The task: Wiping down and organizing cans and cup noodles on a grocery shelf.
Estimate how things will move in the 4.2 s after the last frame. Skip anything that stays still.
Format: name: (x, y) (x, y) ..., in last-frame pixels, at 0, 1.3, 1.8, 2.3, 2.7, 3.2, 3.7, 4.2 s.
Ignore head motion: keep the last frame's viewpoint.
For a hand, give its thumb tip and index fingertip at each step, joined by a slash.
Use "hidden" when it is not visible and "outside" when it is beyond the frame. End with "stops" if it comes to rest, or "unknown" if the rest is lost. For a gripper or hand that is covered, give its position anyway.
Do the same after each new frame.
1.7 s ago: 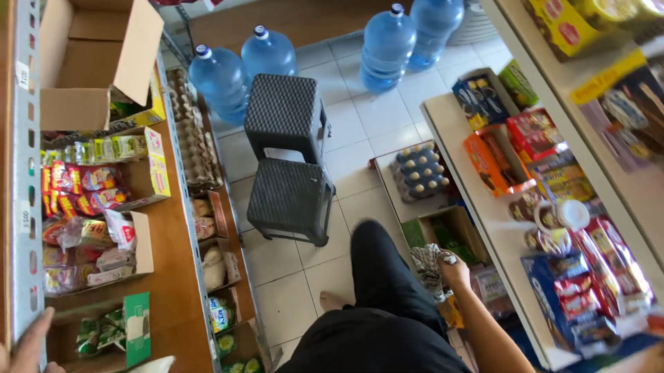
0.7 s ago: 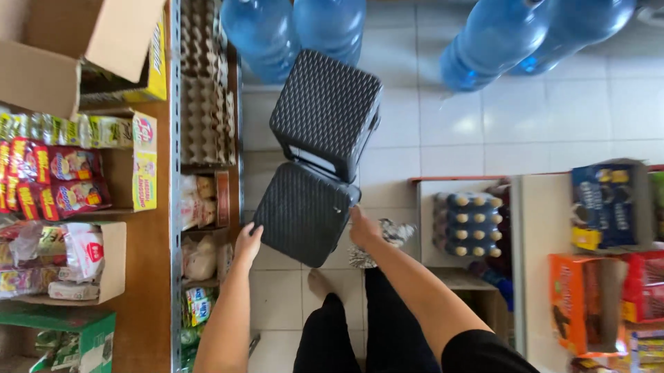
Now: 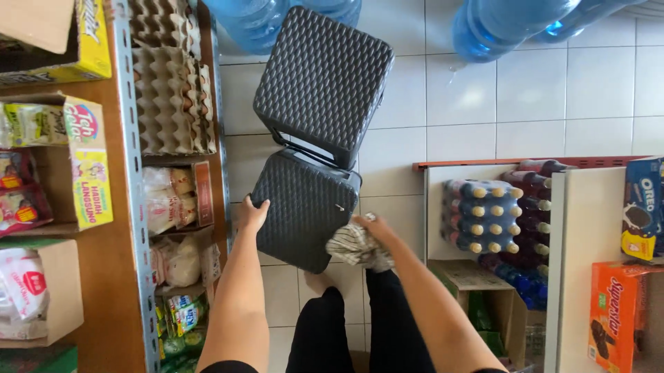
checkered cloth: (358, 247) (342, 168) (361, 171) (415, 262) (414, 286) outside outside (547, 133)
short dark plastic stool: (304, 210) hidden hidden hidden (247, 309) hidden outside (485, 44)
tall dark plastic stool: (324, 85) (309, 101) (320, 121) (280, 170) stops
right hand: (354, 218)/(365, 223) (339, 135)/(353, 136) (349, 138)/(359, 134) (369, 229)/(361, 257) (348, 229)/(341, 221) unknown

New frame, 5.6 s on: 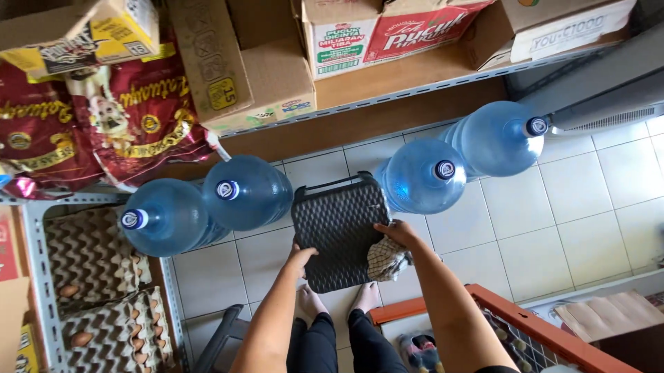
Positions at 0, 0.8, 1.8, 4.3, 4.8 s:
checkered cloth: (387, 259) (402, 262) outside (415, 90) hidden
short dark plastic stool: (342, 234) (315, 220) (315, 220) (315, 220) hidden
left hand: (316, 253)/(302, 233) (283, 299)/(276, 285) outside (273, 61)/(286, 63) unknown
right hand: (375, 227)/(386, 228) (422, 220)/(398, 223) outside (465, 15)/(442, 45) unknown

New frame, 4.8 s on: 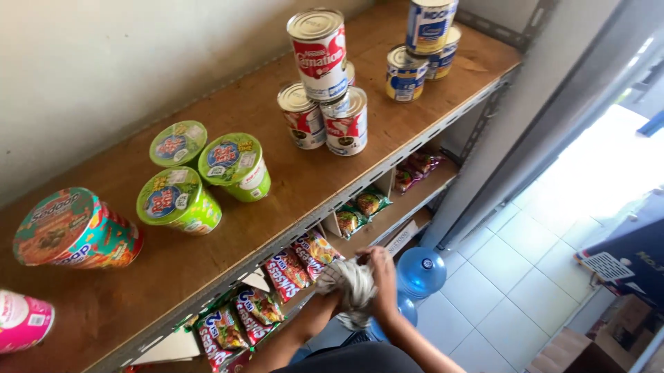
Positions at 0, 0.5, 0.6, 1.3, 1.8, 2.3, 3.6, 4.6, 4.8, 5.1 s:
checkered cloth: (348, 287) (385, 237) (353, 227) (281, 232) (391, 165) (381, 146) (399, 132) (356, 280) (341, 226) (310, 283)
green cup noodle: (234, 166) (234, 166) (234, 166) (170, 194) (125, 201) (129, 207) stops
green cup noodle: (177, 200) (177, 200) (177, 200) (103, 236) (70, 244) stops
green cup noodle: (178, 145) (178, 145) (178, 145) (147, 156) (128, 157) stops
stack of red and white Carnation cans: (324, 88) (324, 88) (324, 88) (324, 88) (324, 88) (317, 90) (199, 140) stops
blue and yellow Indomilk can: (431, 25) (431, 25) (431, 25) (431, 25) (431, 25) (431, 25) (393, 20) (303, 242) (293, 244) (297, 275)
left hand: (343, 304)/(342, 280) (292, 198)/(275, 160) (285, 174)/(259, 128) (183, 201)/(189, 165) (200, 216)/(176, 165) (340, 141)/(269, 83) (235, 190)/(154, 142) (312, 259)/(298, 209) (309, 254)/(286, 223) (318, 288)/(291, 235)
right hand: (369, 258)/(363, 251) (365, 201)/(364, 174) (329, 183)/(324, 151) (216, 218)/(213, 180) (378, 96)/(376, 82) (350, 69)/(341, 70) (365, 53)/(411, 26) (327, 238)/(329, 177) (346, 217)/(349, 191) (307, 268)/(300, 242)

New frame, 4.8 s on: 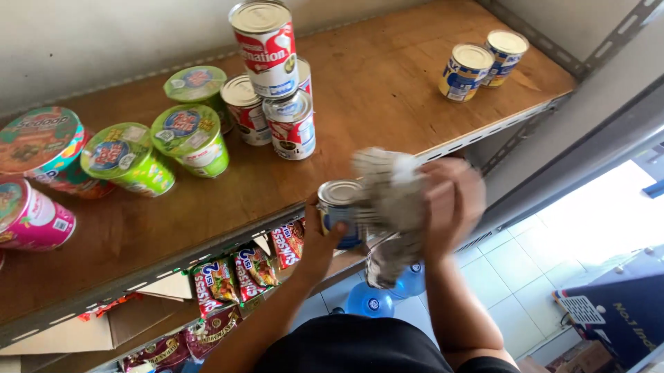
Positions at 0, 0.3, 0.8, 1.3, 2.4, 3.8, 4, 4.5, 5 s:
checkered cloth: (392, 207) (348, 252) (359, 267) (359, 224) (352, 286) (390, 191) (401, 70) (362, 147) (375, 213)
blue and yellow Indomilk can: (341, 212) (336, 242) (336, 236) (353, 271) (334, 226) (263, 186) (267, 184) (264, 181) (309, 155)
left hand: (344, 226)/(326, 193) (344, 261)/(327, 205) (352, 273)/(333, 218) (326, 260)/(333, 219) (355, 263)/(307, 215) (282, 205)/(232, 166) (285, 203)/(233, 162) (282, 198)/(230, 159) (326, 175)/(281, 116)
right hand: (400, 200)/(408, 175) (349, 238)/(347, 212) (374, 271)/(360, 240) (386, 252)/(370, 217) (367, 239)/(348, 233) (395, 164)/(372, 132) (402, 49)/(398, 29) (373, 143)/(368, 121) (396, 214)/(379, 202)

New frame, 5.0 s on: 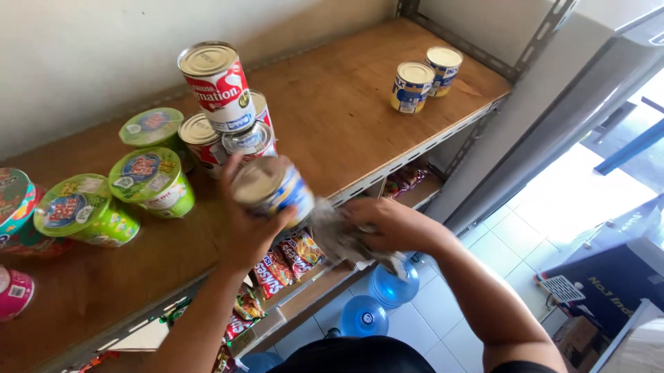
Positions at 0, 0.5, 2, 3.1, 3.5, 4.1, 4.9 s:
checkered cloth: (348, 236) (461, 186) (372, 209) (373, 246) (401, 237) (464, 154) (438, 150)
blue and yellow Indomilk can: (272, 192) (320, 115) (330, 112) stops
blue and yellow Indomilk can: (412, 88) (412, 88) hidden (343, 245) (367, 241) (322, 152) (322, 146)
blue and yellow Indomilk can: (441, 72) (441, 72) (441, 72) (441, 72) (441, 72) (441, 72) (426, 100)
left hand: (292, 209)/(239, 156) (342, 124)/(302, 92) (377, 232)/(358, 185) (351, 261)/(333, 214) (379, 265)/(364, 215) (345, 164)/(307, 129) (358, 180)/(320, 129)
right hand: (368, 234)/(350, 225) (446, 134)/(467, 123) (373, 211)/(377, 174) (367, 273)/(372, 219) (393, 258)/(395, 221) (477, 113)/(484, 123) (411, 117)/(439, 79)

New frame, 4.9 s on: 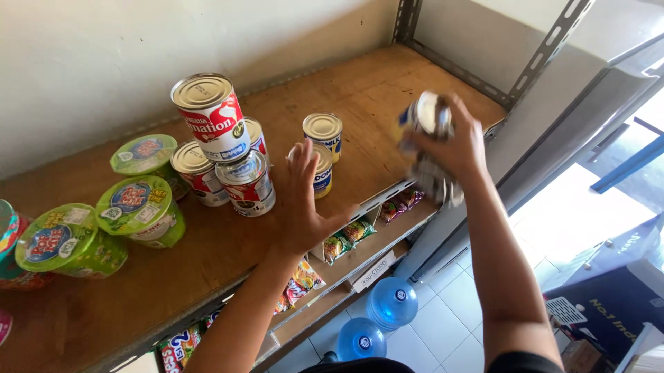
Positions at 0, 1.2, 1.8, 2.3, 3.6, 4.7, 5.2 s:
checkered cloth: (436, 171) (348, 278) (357, 324) (366, 313) (458, 161) (469, 171) (443, 119)
blue and yellow Indomilk can: (423, 121) (345, 252) (341, 261) (348, 274) (303, 188) stops
left hand: (353, 202)/(314, 151) (340, 253)/(331, 218) (325, 262)/(328, 228) (332, 265)/(329, 238) (319, 205)/(278, 174) stops
right hand: (408, 137)/(437, 100) (348, 314)/(332, 291) (352, 308)/(367, 223) (370, 303)/(376, 262) (446, 117)/(447, 110) (472, 115)/(477, 112) (380, 125)/(374, 114)

